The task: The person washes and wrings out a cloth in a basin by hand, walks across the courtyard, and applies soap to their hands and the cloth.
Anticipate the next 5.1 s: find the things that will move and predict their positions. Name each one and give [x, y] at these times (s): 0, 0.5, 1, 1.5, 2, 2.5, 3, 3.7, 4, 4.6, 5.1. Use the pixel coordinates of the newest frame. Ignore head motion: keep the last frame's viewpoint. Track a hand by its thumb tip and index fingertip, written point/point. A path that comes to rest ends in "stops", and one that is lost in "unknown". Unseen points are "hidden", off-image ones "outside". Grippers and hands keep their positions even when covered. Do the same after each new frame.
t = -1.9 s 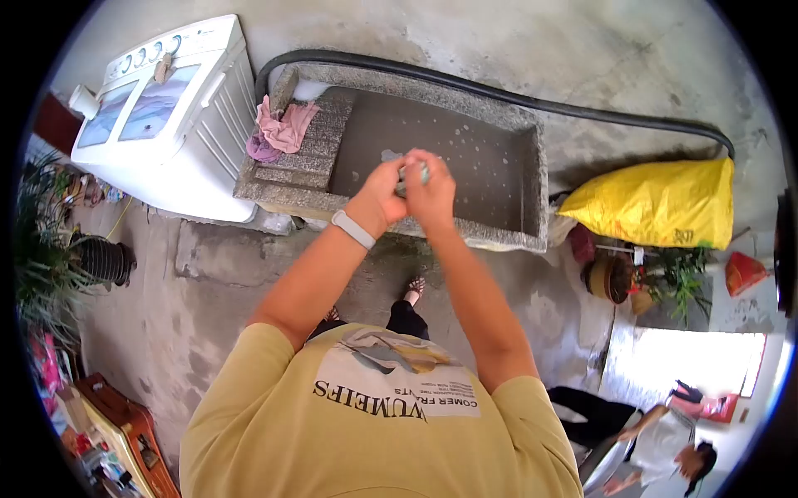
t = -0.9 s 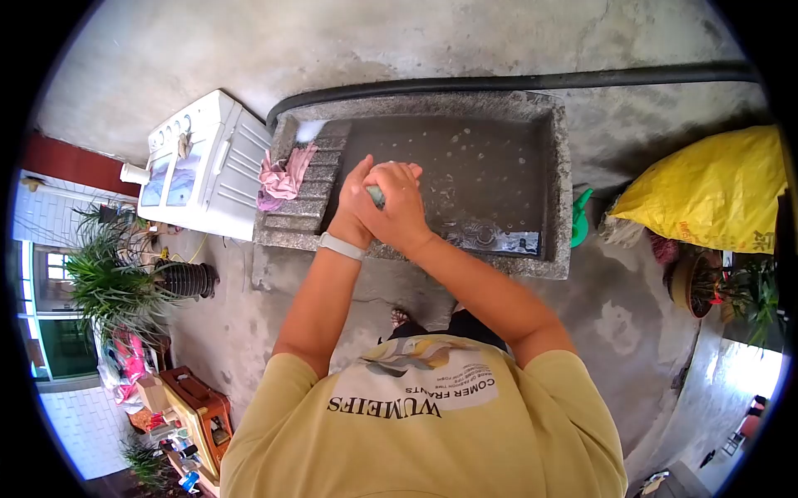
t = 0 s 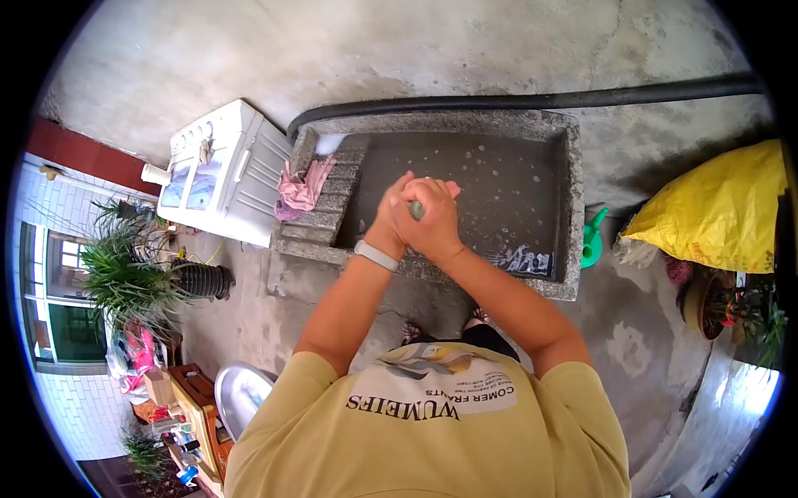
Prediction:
pale green cloth: [415, 209] [429, 207] [439, 191] [444, 186] [462, 200] [470, 245] [539, 230] [531, 269] [526, 231] [531, 199] [534, 230]
left hand: [422, 173]/[448, 177] [425, 176]/[450, 181] [419, 178]/[439, 185] [432, 187]/[450, 186] [451, 194]/[462, 199] [464, 226]/[480, 225] [524, 205]/[537, 203] [529, 254]/[546, 248] [529, 226]/[522, 227] [541, 196]/[519, 193] [492, 238]/[510, 221]
right hand: [404, 187]/[417, 187] [411, 188]/[417, 185] [411, 186]/[417, 182] [429, 175]/[429, 170] [440, 187]/[448, 192] [458, 232]/[455, 224] [535, 212]/[523, 186] [530, 248]/[517, 242] [520, 201]/[511, 203] [516, 175]/[513, 176] [551, 207]/[531, 204]

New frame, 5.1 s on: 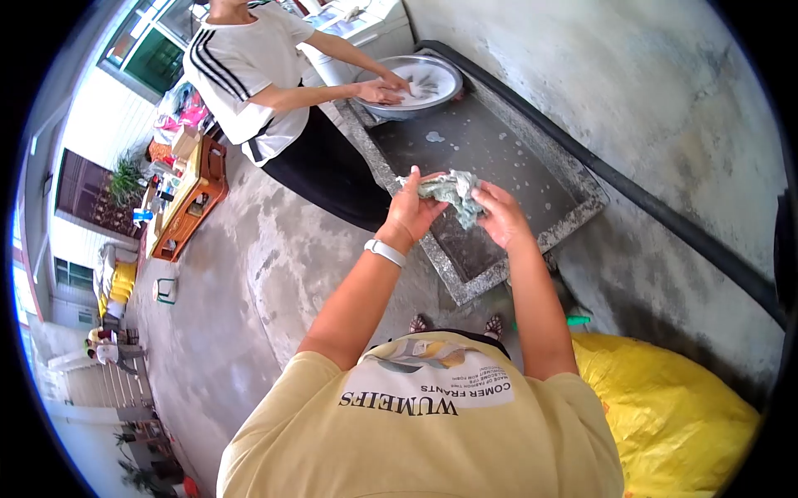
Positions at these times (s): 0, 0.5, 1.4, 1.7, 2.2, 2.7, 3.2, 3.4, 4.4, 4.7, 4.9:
pale green cloth: [454, 194] [445, 203] [444, 198] [431, 194] [435, 195] [434, 189] [417, 190] [435, 187] [466, 194] [441, 210] [454, 194]
left hand: [416, 165]/[443, 172] [373, 169]/[392, 164] [434, 195]/[445, 193] [443, 185]/[454, 187] [450, 182]/[457, 185] [443, 178]/[455, 181] [443, 203]/[438, 205] [447, 190]/[452, 194] [446, 193]/[455, 197] [437, 189]/[452, 194] [441, 189]/[451, 192]
right hand: [478, 189]/[473, 181] [488, 193]/[483, 191] [446, 182]/[443, 172] [414, 192]/[409, 183] [413, 196]/[411, 186] [414, 192]/[414, 188] [409, 196]/[409, 190] [426, 172]/[424, 174] [470, 173]/[463, 172] [434, 205]/[437, 199] [437, 188]/[441, 184]

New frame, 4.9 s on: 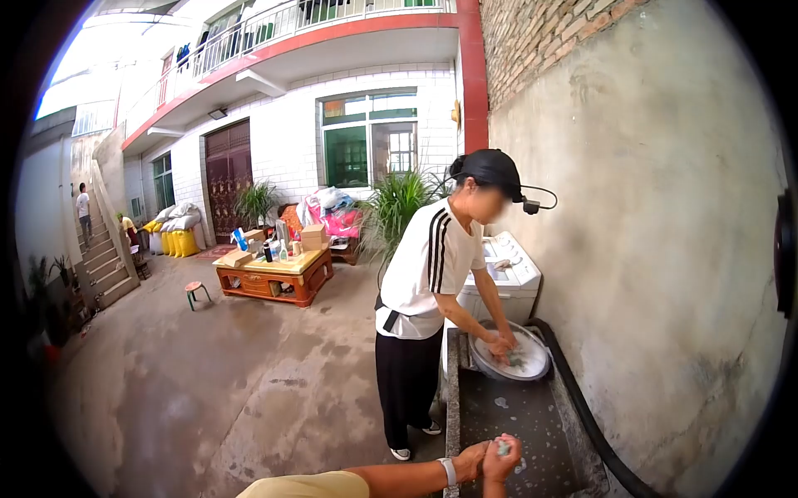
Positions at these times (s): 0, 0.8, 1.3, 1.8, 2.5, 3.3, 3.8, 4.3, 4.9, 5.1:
left hand: [494, 441]/[500, 446] [496, 437]/[501, 442] [496, 441]/[500, 441] [501, 434]/[506, 439] [499, 427]/[510, 431] [504, 445]/[510, 452] [499, 437]/[503, 442] [500, 438]/[502, 444] [511, 446]/[512, 453] [508, 439]/[510, 439]
right hand: [496, 439]/[500, 438] [488, 439]/[493, 437] [498, 433]/[502, 438] [496, 434]/[497, 438] [537, 435]/[527, 437] [504, 432]/[507, 440] [499, 425]/[496, 430] [502, 429]/[502, 427] [522, 429]/[522, 424] [500, 441]/[501, 434]

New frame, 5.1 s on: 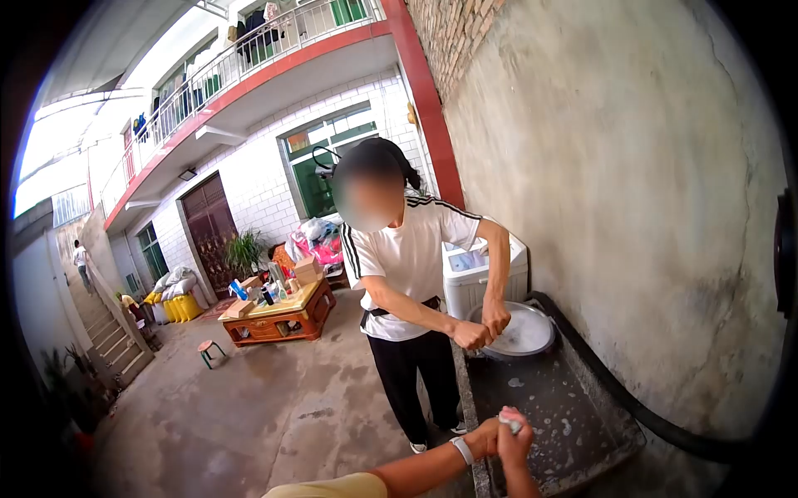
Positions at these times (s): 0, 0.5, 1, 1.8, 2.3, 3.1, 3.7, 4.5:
pale green cloth: [510, 425] [513, 435] [519, 432] [516, 422] [493, 424] [507, 427] [513, 432] [503, 417]
left hand: [517, 416]/[519, 416] [516, 422]/[523, 428] [517, 420]/[522, 430] [499, 412]/[512, 423] [501, 415]/[509, 423] [506, 415]/[512, 418] [513, 419]/[519, 423] [504, 412]/[513, 415]
right hand: [506, 420]/[505, 413] [528, 418]/[522, 413] [532, 404]/[526, 413] [516, 417]/[525, 407] [485, 414]/[495, 419] [517, 398]/[519, 407] [523, 401]/[522, 409] [494, 404]/[497, 413]

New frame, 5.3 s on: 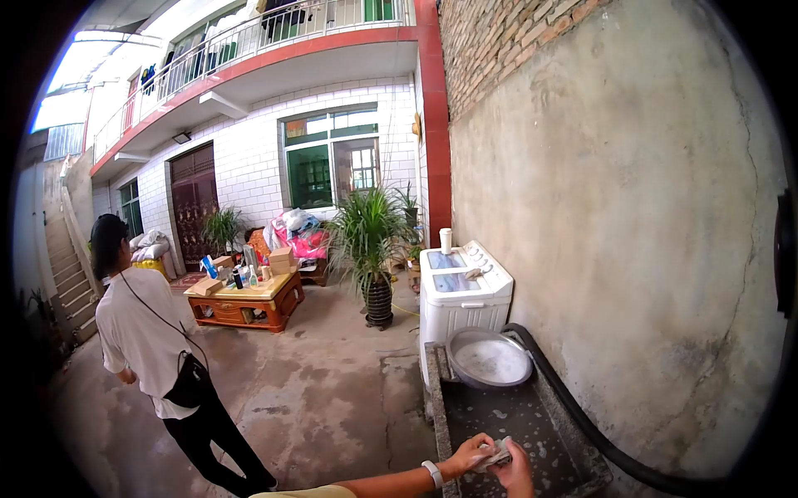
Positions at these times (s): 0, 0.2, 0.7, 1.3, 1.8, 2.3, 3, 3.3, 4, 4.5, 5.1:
pale green cloth: [496, 454] [500, 451] [490, 458] [485, 455] [490, 453] [494, 462] [492, 449] [482, 459] [484, 448] [480, 445] [503, 451]
left hand: [494, 443]/[494, 444] [488, 449]/[499, 463] [492, 441]/[499, 446] [493, 436]/[501, 441] [496, 438]/[505, 442] [503, 442]/[511, 447] [486, 435]/[490, 440] [487, 441]/[500, 450] [482, 429]/[491, 436] [486, 432]/[494, 436] [502, 438]/[506, 434]
right hand: [512, 439]/[504, 439] [510, 440]/[517, 427] [501, 435]/[505, 442] [493, 431]/[490, 435] [500, 436]/[500, 425] [506, 435]/[504, 425] [505, 446]/[493, 444] [486, 451]/[492, 448] [473, 445]/[483, 431] [469, 443]/[473, 429] [510, 431]/[501, 427]

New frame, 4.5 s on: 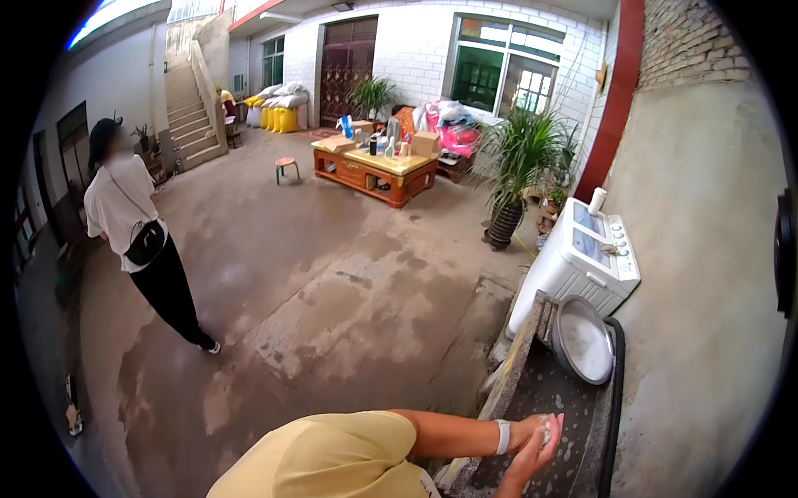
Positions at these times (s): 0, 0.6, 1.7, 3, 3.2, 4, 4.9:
pale green cloth: [546, 432] [555, 447] [500, 390] [564, 306] [580, 307] [596, 310] [574, 344]
left hand: [555, 420]/[558, 428] [564, 436]/[567, 432] [512, 385]/[513, 383] [572, 300]/[573, 303] [581, 307]/[585, 302] [606, 307]/[600, 308] [571, 314]/[576, 333]
right hand: [546, 428]/[556, 415] [574, 434]/[570, 424] [545, 415]/[537, 414] outside outside outside [580, 337]/[586, 342]

